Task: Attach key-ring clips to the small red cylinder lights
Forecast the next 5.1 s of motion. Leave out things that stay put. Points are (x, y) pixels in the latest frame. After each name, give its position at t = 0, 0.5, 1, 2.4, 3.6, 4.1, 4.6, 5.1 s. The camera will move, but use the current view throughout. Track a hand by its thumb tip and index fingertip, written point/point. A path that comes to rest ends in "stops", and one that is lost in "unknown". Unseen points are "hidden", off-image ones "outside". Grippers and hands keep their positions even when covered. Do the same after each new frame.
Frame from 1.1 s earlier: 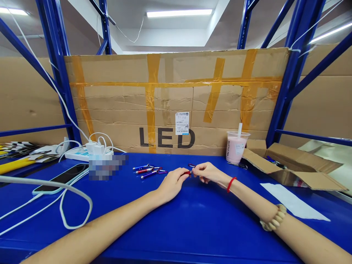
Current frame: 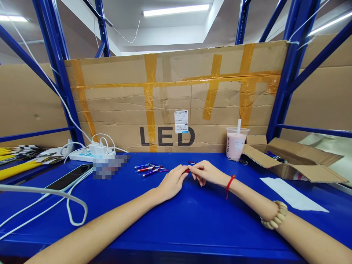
right hand: (187, 167)/(195, 179) (187, 170)/(194, 181) (188, 166)/(190, 170) (191, 168)/(190, 169) (192, 172)/(194, 174) (192, 174)/(194, 178) (190, 172)/(191, 179) (189, 171)/(195, 180)

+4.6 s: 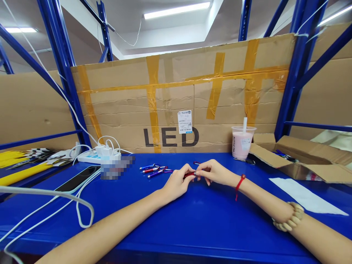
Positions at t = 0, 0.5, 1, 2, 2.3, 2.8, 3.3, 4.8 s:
left hand: (194, 176)/(195, 175) (193, 176)/(196, 174) (191, 176)/(195, 176) (191, 172)/(191, 176) (189, 169)/(188, 175) (189, 172)/(190, 177) (192, 174)/(193, 177) (192, 177)/(195, 176)
right hand: (195, 173)/(197, 180) (194, 172)/(201, 181) (192, 172)/(201, 182) (192, 169)/(195, 176) (194, 166)/(190, 166) (194, 171)/(192, 171) (194, 171)/(194, 172) (194, 173)/(198, 179)

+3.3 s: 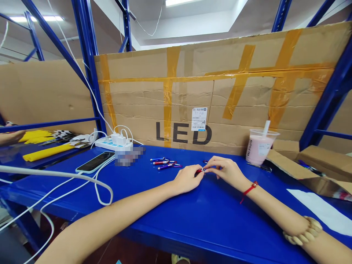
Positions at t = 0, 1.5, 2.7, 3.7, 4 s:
right hand: (206, 169)/(205, 170) (205, 171)/(208, 177) (208, 187)/(204, 186) (211, 194)/(206, 193) (212, 196)/(207, 194)

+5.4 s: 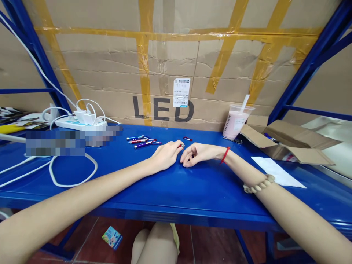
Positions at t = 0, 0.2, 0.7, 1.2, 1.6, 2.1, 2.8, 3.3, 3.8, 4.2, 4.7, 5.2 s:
right hand: (188, 166)/(180, 162) (188, 167)/(181, 163) (189, 167)/(182, 162) (181, 150)/(187, 154) (183, 142)/(180, 144) (181, 144)/(180, 146) (181, 145)/(181, 149) (183, 148)/(186, 152) (182, 145)/(184, 153) (182, 141)/(184, 151) (181, 142)/(179, 142) (181, 143)/(181, 144)

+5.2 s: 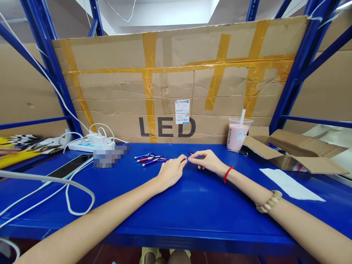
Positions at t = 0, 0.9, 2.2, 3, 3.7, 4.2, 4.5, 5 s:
left hand: (185, 161)/(186, 161) (185, 162)/(187, 162) (190, 166)/(192, 166) (189, 167)/(190, 167) (187, 166)/(187, 167) (187, 166)/(190, 167) (188, 165)/(189, 168) (186, 163)/(187, 164)
right hand: (189, 160)/(188, 160) (188, 160)/(188, 159) (192, 165)/(195, 167) (193, 165)/(194, 169) (189, 163)/(195, 172) (188, 162)/(194, 172) (189, 163)/(194, 173) (188, 164)/(193, 169)

